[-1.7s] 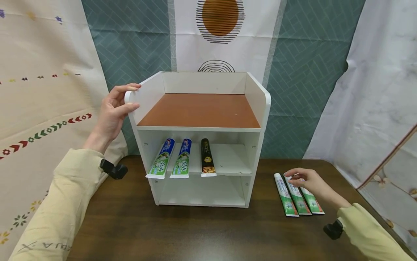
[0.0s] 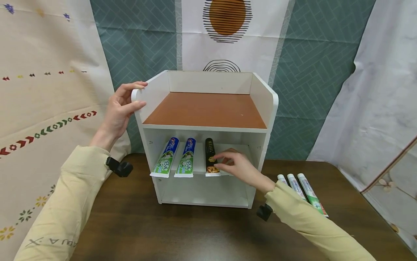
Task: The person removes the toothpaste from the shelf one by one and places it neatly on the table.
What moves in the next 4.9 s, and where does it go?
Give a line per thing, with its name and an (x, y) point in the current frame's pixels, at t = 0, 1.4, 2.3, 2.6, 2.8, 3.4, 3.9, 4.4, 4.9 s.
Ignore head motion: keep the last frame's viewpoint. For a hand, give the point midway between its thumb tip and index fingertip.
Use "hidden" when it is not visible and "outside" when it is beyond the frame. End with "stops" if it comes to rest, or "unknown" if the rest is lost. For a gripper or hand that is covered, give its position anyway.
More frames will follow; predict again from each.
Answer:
black toothpaste tube: (210, 157) (219, 160) (232, 185) (246, 192) (256, 194) (292, 196) (312, 190) (314, 185) (324, 188)
right hand: (212, 163) (214, 164) (242, 190) (258, 196) (270, 197) (306, 198) (323, 194) (318, 191) (325, 193)

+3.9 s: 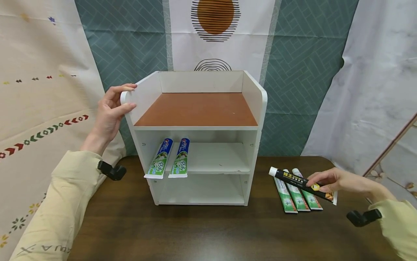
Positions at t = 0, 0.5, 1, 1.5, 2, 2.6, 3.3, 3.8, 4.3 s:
black toothpaste tube: (303, 185) (306, 180) (317, 183) (320, 187) (318, 187) (316, 188) (314, 188) (309, 188) (309, 188)
right hand: (314, 189) (310, 186) (317, 187) (319, 192) (317, 193) (318, 194) (295, 181) (269, 182) (243, 183)

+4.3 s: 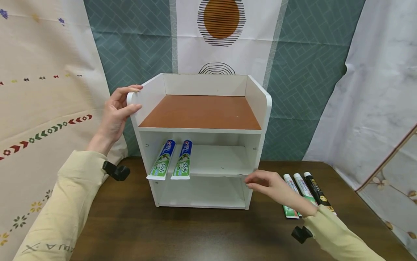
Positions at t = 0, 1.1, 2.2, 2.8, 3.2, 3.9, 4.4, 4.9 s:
blue and green toothpaste tube: (183, 160) (183, 160) (182, 160) (196, 165) (209, 174) (242, 196) (276, 200) (299, 199)
right hand: (246, 186) (188, 166) (176, 164) (194, 168) (213, 178) (254, 198) (289, 200) (313, 200)

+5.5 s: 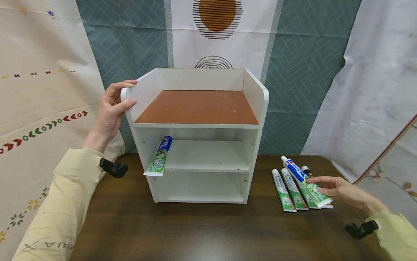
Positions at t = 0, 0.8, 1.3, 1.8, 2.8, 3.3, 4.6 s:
blue and green toothpaste tube: (305, 181) (320, 179) (332, 186) (330, 186) stops
right hand: (313, 187) (322, 185) (331, 189) unknown

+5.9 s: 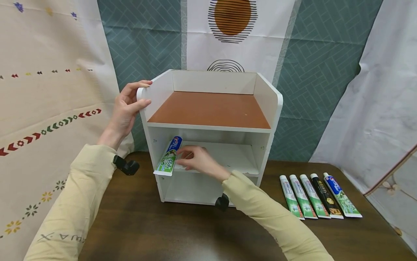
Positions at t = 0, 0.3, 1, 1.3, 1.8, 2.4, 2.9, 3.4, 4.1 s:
blue and green toothpaste tube: (169, 156) (169, 156) (166, 154) (167, 160) (177, 164) (212, 172) (243, 185) (269, 198) (302, 203)
right hand: (173, 159) (167, 161) (160, 159) (163, 163) (176, 169) (216, 179) (253, 191) (283, 200) (316, 207)

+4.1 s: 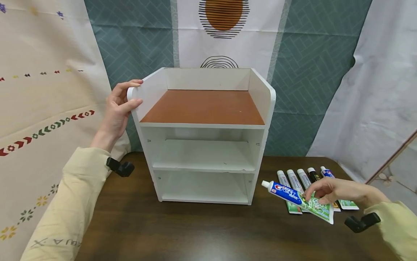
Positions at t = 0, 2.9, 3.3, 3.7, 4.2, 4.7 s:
blue and green toothpaste tube: (298, 199) hidden (350, 186) stops

